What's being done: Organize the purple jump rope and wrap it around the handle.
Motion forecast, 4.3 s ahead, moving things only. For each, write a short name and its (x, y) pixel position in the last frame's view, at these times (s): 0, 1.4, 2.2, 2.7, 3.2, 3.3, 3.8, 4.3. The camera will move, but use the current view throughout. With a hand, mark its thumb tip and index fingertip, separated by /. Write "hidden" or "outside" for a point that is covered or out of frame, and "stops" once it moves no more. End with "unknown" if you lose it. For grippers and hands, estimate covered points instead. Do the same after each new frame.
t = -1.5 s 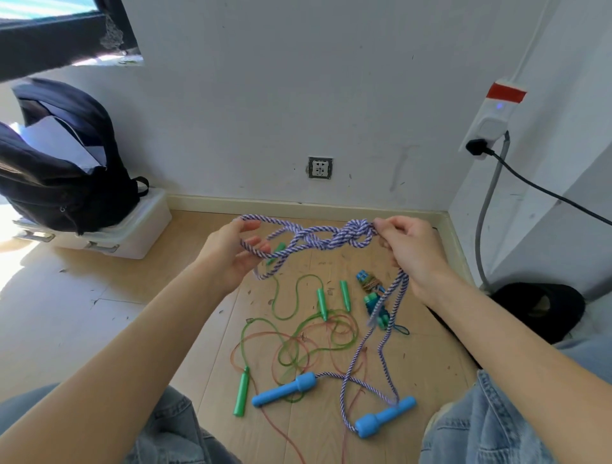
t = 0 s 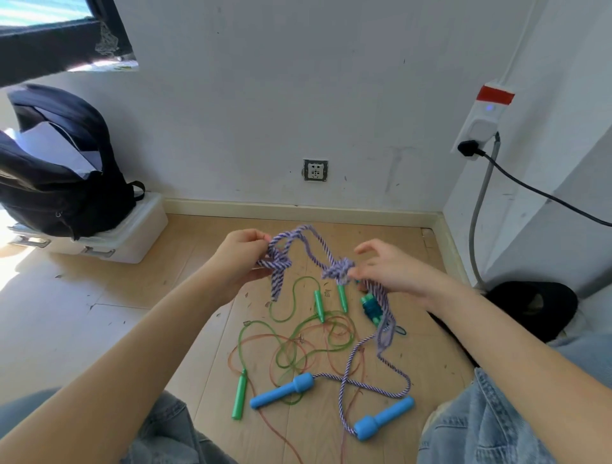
purple jump rope with blue handles: (337, 272) (306, 300) (321, 276) (332, 267) (326, 250) (334, 251) (342, 252) (333, 221)
left hand: (267, 248)/(276, 249) (321, 262)/(324, 277) (322, 277)/(321, 266) (317, 279)/(318, 273) (263, 191)/(264, 200) (294, 189)/(298, 202) (271, 181)/(272, 180) (259, 180)/(263, 172)
right hand: (347, 279)/(347, 256) (356, 235)/(349, 257) (327, 271)/(310, 251) (346, 240)/(345, 238) (359, 242)/(357, 241) (369, 243)/(362, 241) (379, 250)/(374, 245) (403, 238)/(405, 236)

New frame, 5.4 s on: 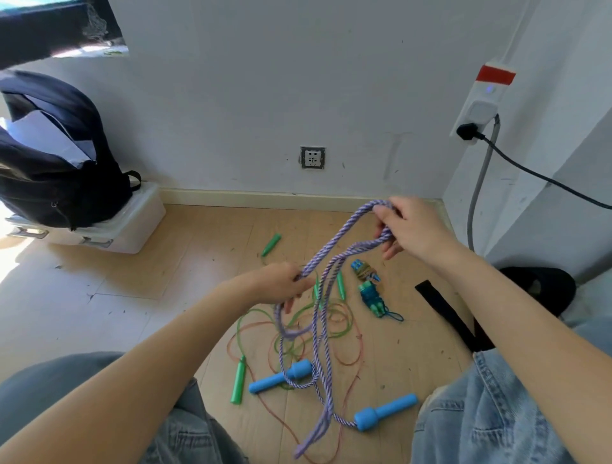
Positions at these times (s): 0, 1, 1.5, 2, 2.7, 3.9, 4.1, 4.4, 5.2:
purple jump rope with blue handles: (323, 287) (343, 286) (312, 301) (316, 333) (298, 336) (337, 262) (333, 262) (332, 275) (323, 278)
left hand: (316, 277)/(304, 293) (317, 267)/(299, 289) (318, 266)/(301, 286) (325, 270)/(310, 284) (332, 270)/(317, 282) (339, 266)/(347, 257) (332, 280)/(345, 252) (321, 290)/(330, 275) (307, 293)/(306, 295)
right hand: (373, 206)/(373, 224) (385, 220)/(374, 210) (363, 248)/(352, 227) (351, 277)/(340, 261) (343, 262)/(337, 275) (361, 193)/(353, 208) (362, 196)/(353, 205) (347, 249)/(361, 264) (362, 286)/(356, 293)

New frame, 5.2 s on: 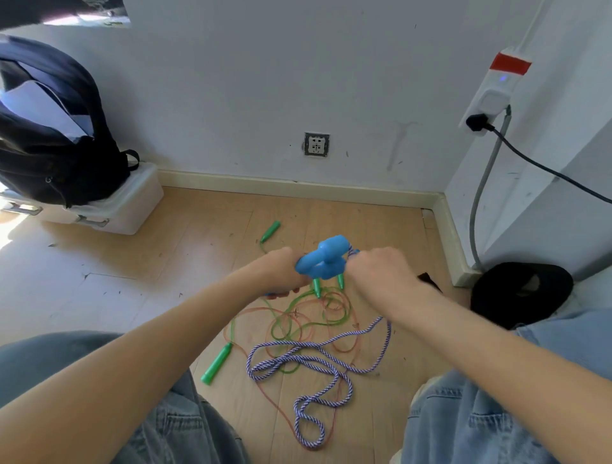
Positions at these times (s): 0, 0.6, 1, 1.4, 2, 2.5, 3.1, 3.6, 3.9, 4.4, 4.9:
purple jump rope with blue handles: (325, 263) (331, 340) (359, 247) (304, 218) (362, 328) (306, 217) (365, 306) (366, 309) (355, 193) (341, 236) (363, 322)
left hand: (309, 277)/(307, 279) (304, 351)/(312, 354) (344, 280)/(352, 282) (303, 229)/(302, 231) (342, 350)/(341, 343) (299, 244)/(299, 241) (329, 309)/(347, 298) (336, 310)/(350, 295) (339, 230)/(336, 206) (324, 263)/(313, 257) (339, 307)/(347, 295)
right hand: (365, 272)/(358, 279) (337, 334)/(329, 306) (342, 215)/(332, 203) (335, 249)/(346, 261) (337, 281)/(340, 277) (331, 270)/(354, 284) (340, 266)/(347, 266) (345, 263)/(347, 263) (355, 233)/(354, 259) (336, 242)/(348, 266) (346, 266)/(357, 259)

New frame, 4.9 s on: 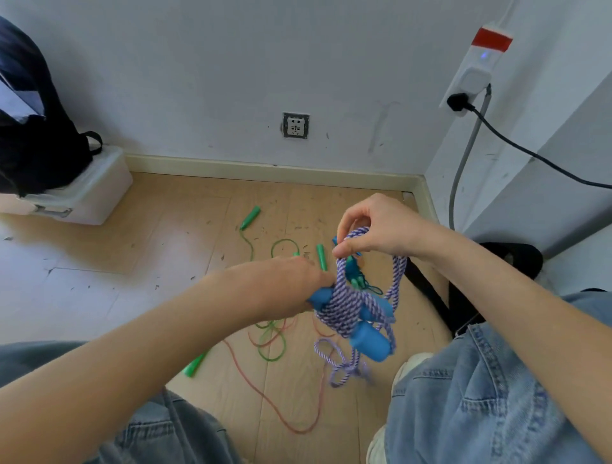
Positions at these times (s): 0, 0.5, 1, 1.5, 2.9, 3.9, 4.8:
purple jump rope with blue handles: (346, 309) (345, 181) (276, 214) (349, 305) (281, 220) (307, 151) (341, 144)
left hand: (321, 295)/(330, 283) (327, 213)/(337, 191) (254, 231)/(240, 225) (318, 297)/(340, 287) (257, 236)/(249, 228) (291, 188)/(307, 183) (314, 173)/(336, 170)
right hand: (328, 253)/(339, 246) (329, 220)/(312, 234) (311, 248)/(335, 261) (338, 218)/(356, 222) (304, 250)/(329, 261) (327, 199)/(337, 233) (274, 234)/(275, 201)

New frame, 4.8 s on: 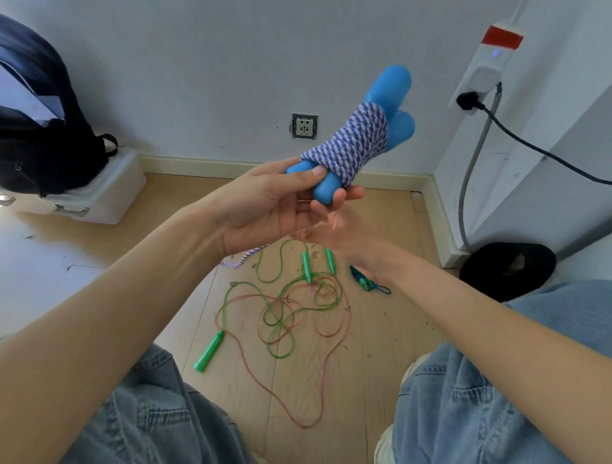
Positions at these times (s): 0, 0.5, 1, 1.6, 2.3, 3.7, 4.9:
purple jump rope with blue handles: (350, 144) (330, 154) (307, 191) (360, 275) (323, 269) (296, 267) (287, 175)
left hand: (324, 172)/(345, 169) (303, 182)/(325, 169) (285, 208)/(283, 183) (317, 283)/(337, 264) (294, 273)/(300, 252) (296, 266)/(295, 243) (275, 167)/(280, 171)
right hand: (284, 232)/(285, 199) (302, 226)/(302, 235) (330, 224)/(353, 242) (347, 214)/(376, 231) (325, 232)/(360, 239) (354, 249)/(364, 260) (330, 214)/(323, 244)

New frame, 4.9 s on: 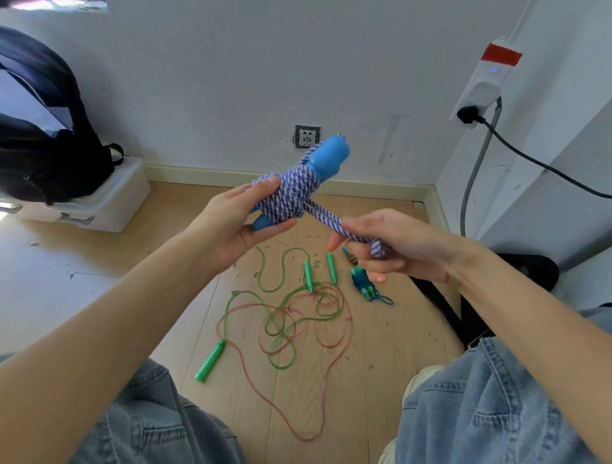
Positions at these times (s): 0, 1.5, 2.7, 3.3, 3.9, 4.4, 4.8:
purple jump rope with blue handles: (291, 189) (292, 238) (315, 261) (313, 265) (317, 269) (320, 258) (296, 274)
left hand: (280, 181)/(284, 185) (302, 223)/(277, 216) (318, 222)/(318, 215) (338, 262)/(330, 229) (350, 254)/(330, 231) (319, 222)/(319, 211) (314, 229)/(305, 240)
right hand: (334, 228)/(326, 257) (337, 230)/(345, 237) (331, 227)/(330, 224) (332, 234)/(347, 216) (335, 225)/(356, 219) (334, 212)/(351, 201) (323, 226)/(326, 222)

